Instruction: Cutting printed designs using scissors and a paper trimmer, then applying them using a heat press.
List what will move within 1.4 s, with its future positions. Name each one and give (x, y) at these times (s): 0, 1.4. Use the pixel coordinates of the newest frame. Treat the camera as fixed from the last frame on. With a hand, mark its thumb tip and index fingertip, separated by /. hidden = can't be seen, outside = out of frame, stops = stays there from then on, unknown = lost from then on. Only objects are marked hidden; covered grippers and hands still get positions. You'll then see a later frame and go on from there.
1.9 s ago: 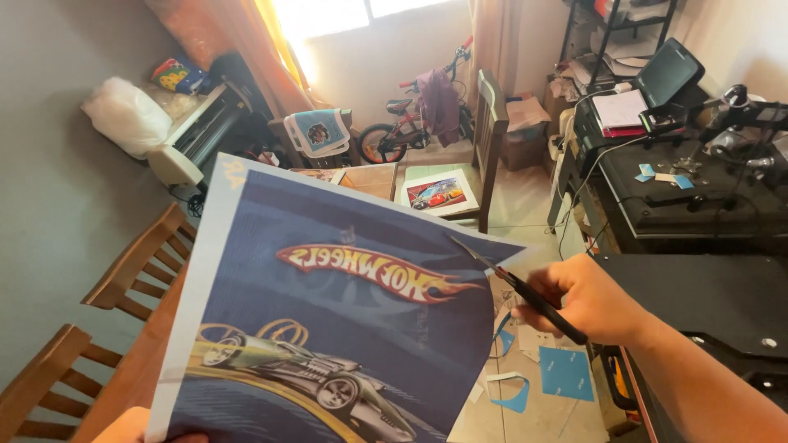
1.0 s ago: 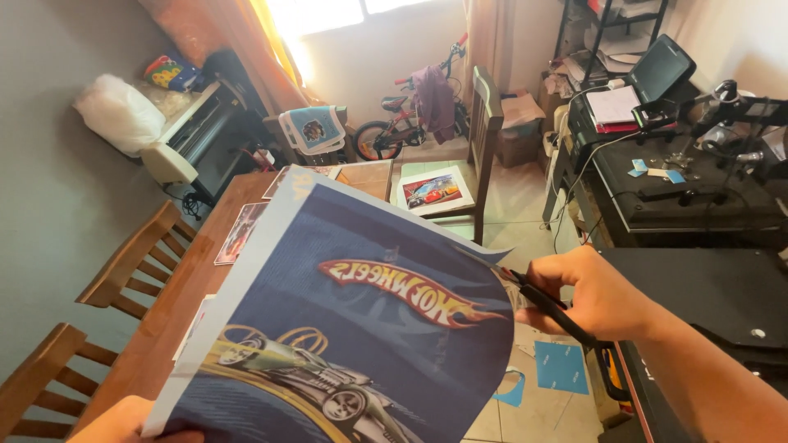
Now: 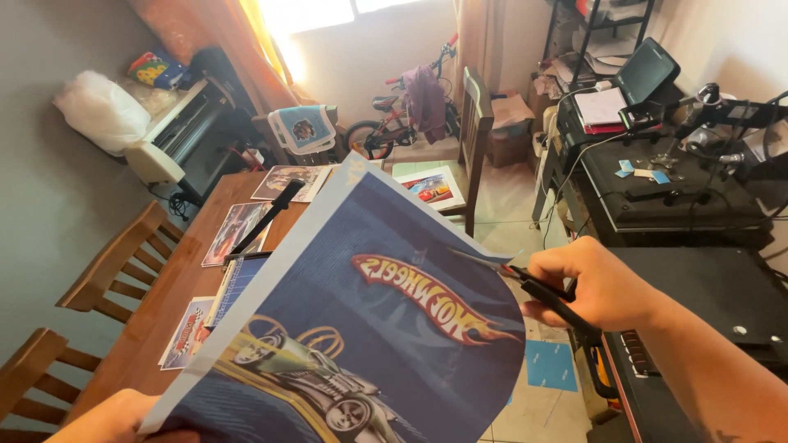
Hot Wheels printed sheet: (357, 330) (292, 296)
black-handled scissors: (523, 279) (465, 354)
left hand: (200, 430)/(211, 430) outside/(364, 419)
right hand: (523, 313)/(560, 301) (437, 367)/(455, 386)

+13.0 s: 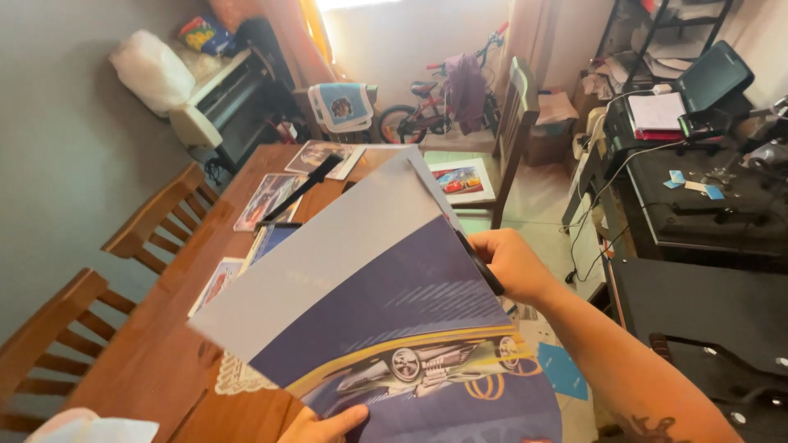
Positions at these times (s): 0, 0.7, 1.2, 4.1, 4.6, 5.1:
Hot Wheels printed sheet: (394, 332) (316, 388) (255, 404) hidden hidden hidden
black-handled scissors: (470, 250) (427, 301) (297, 403) hidden hidden hidden
black heat press lid with handle: (708, 345) (708, 345) (708, 345) (784, 324) outside outside
left hand: outside/(355, 421) (312, 434)/(310, 422) outside (552, 391)/(557, 396) (599, 393)/(594, 394) (584, 390)/(574, 391)
right hand: (444, 272)/(452, 266) (416, 312)/(435, 307) (319, 400)/(318, 390) (691, 286)/(702, 332) unknown

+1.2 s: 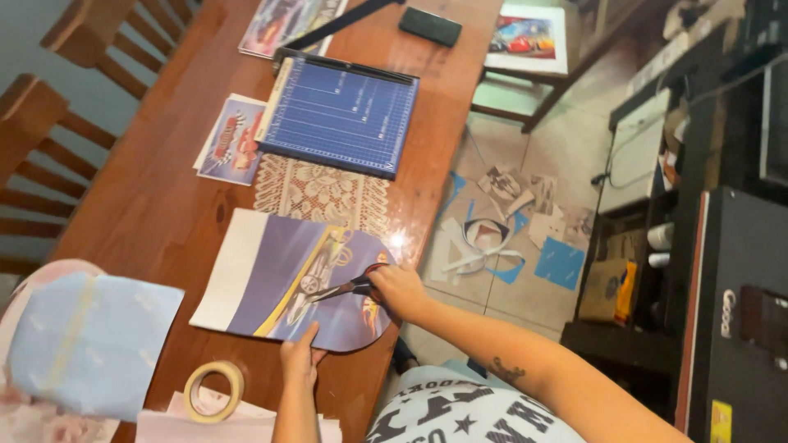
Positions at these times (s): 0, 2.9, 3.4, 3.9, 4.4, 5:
black heat press lid with handle: (751, 314) outside outside outside outside outside
left hand: (318, 324)/(311, 320) (588, 300)/(590, 304) (635, 311)/(630, 310) (621, 305)/(608, 303) (694, 254)/(694, 255) (705, 265)/(698, 261)
right hand: (373, 288)/(373, 278) outside unknown

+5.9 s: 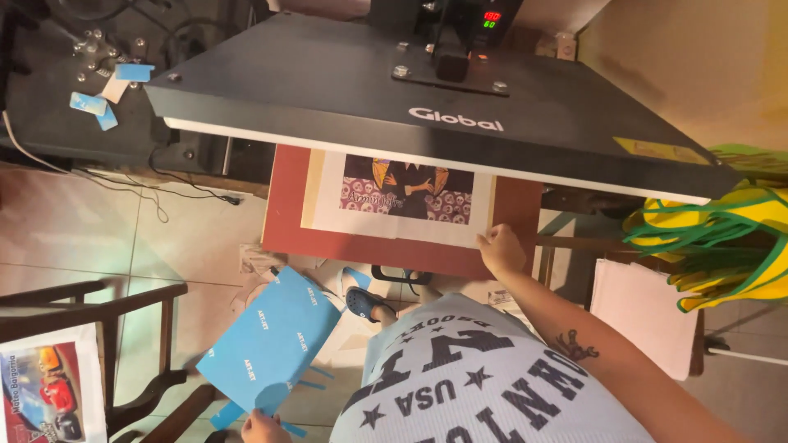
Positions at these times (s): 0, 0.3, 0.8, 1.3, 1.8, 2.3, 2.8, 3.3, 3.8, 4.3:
blue-backed transfer paper: (271, 338) (273, 360) hidden hidden hidden hidden hidden hidden hidden hidden
white fabric with dark character print: (400, 191) (400, 191) (407, 195) (411, 201) (410, 200) (398, 213) (395, 209) (412, 186) (266, 307) (187, 435)
left hand: (255, 410)/(258, 410) (244, 387)/(240, 387) (303, 240)/(290, 233) (319, 222)/(308, 217) (323, 213)/(316, 210) (309, 239)/(306, 240) (315, 235)/(312, 236) (361, 208)/(353, 198) outside outside
right hand: (478, 234)/(489, 236) (477, 236)/(488, 234) (478, 242)/(494, 237) (476, 240)/(490, 239) (479, 240)/(483, 244) (475, 236)/(485, 232) (470, 232)/(476, 231) (436, 236)/(447, 202) (380, 277)/(371, 271) (164, 334)/(146, 338)

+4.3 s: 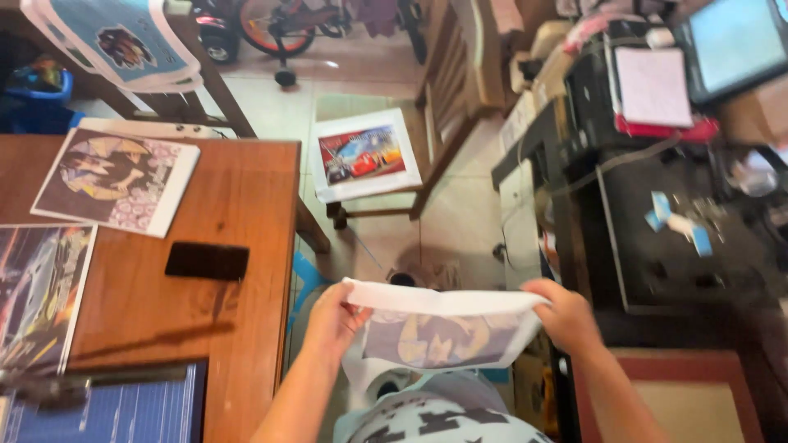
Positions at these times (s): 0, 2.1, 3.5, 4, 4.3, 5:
white fabric with dark character print: (441, 330) (362, 158) stops
left hand: (352, 283)/(351, 285) (380, 362)/(381, 365) outside outside outside outside

